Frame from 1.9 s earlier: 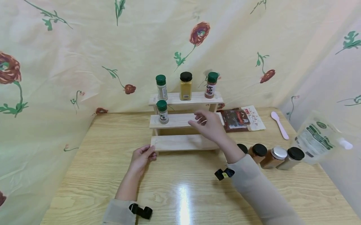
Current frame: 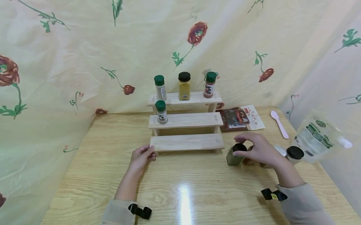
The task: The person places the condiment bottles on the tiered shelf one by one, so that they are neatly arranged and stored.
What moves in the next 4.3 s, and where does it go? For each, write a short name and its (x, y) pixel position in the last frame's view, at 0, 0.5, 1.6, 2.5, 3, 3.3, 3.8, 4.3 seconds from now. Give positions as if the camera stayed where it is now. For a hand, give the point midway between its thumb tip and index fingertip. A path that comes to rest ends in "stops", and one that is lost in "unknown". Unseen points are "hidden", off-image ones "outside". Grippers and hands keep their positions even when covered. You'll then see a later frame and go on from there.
black-lidded jar of green herbs: (236, 155) (236, 155) (230, 130) (215, 116) (206, 112) (200, 112) (192, 111) (187, 110)
right hand: (239, 147) (242, 152) (239, 125) (224, 110) (212, 107) (206, 105) (198, 105) (192, 103)

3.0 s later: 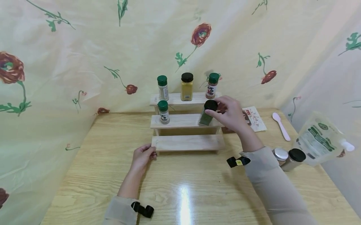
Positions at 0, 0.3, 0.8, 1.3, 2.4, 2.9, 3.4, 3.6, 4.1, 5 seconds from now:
black-lidded jar of green herbs: (208, 113) (203, 112) (195, 111) (189, 110) stops
black-lidded jar of orange-red spice: (254, 157) (254, 157) (254, 157) (254, 157) (254, 157) (254, 157) (254, 157) (254, 157) (254, 157) (262, 158)
right hand: (214, 107) (209, 106) (200, 106) (194, 103) (213, 116) (230, 123) (244, 131) (250, 134) (260, 144) (263, 152)

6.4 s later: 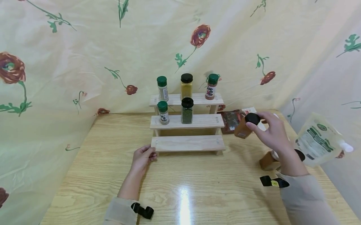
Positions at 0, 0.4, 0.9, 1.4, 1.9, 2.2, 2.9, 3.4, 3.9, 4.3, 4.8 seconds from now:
black-lidded jar of orange-red spice: (246, 126) (239, 120) (230, 115) (218, 111) (215, 111) stops
right hand: (256, 120) (248, 114) (238, 109) (225, 105) (222, 104) (221, 104) (219, 103) (225, 105) (243, 116) (259, 123) (274, 134)

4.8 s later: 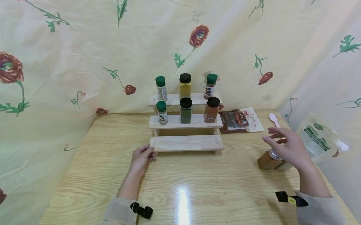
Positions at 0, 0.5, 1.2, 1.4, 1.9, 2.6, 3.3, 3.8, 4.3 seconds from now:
silver-lidded jar of brown spice: (269, 159) (269, 159) (271, 159) (271, 159) (268, 154) (252, 145) (234, 138) (220, 136) (208, 136)
right hand: (271, 134) (282, 144) (279, 154) (279, 155) (277, 149) (261, 140) (242, 133) (227, 131) (213, 130)

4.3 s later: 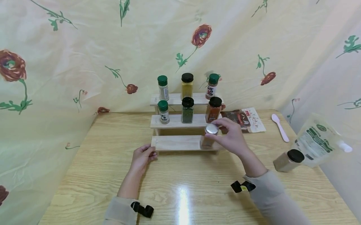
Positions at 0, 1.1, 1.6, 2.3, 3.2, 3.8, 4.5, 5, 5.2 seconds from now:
silver-lidded jar of brown spice: (209, 136) (188, 134) (177, 134) stops
right hand: (214, 130) (191, 128) (180, 128) (187, 128) (231, 136) (258, 136) (290, 141) (297, 149) (296, 151)

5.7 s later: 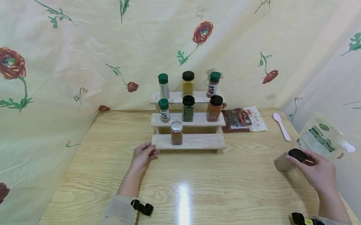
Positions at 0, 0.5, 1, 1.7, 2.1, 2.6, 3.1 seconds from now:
black-lidded jar of beige powder: (289, 160) (283, 157) (268, 148) (250, 140) (241, 138) (227, 136) (215, 134)
right hand: (300, 155) (295, 149) (278, 142) (260, 135) (249, 133) (236, 132) (223, 128)

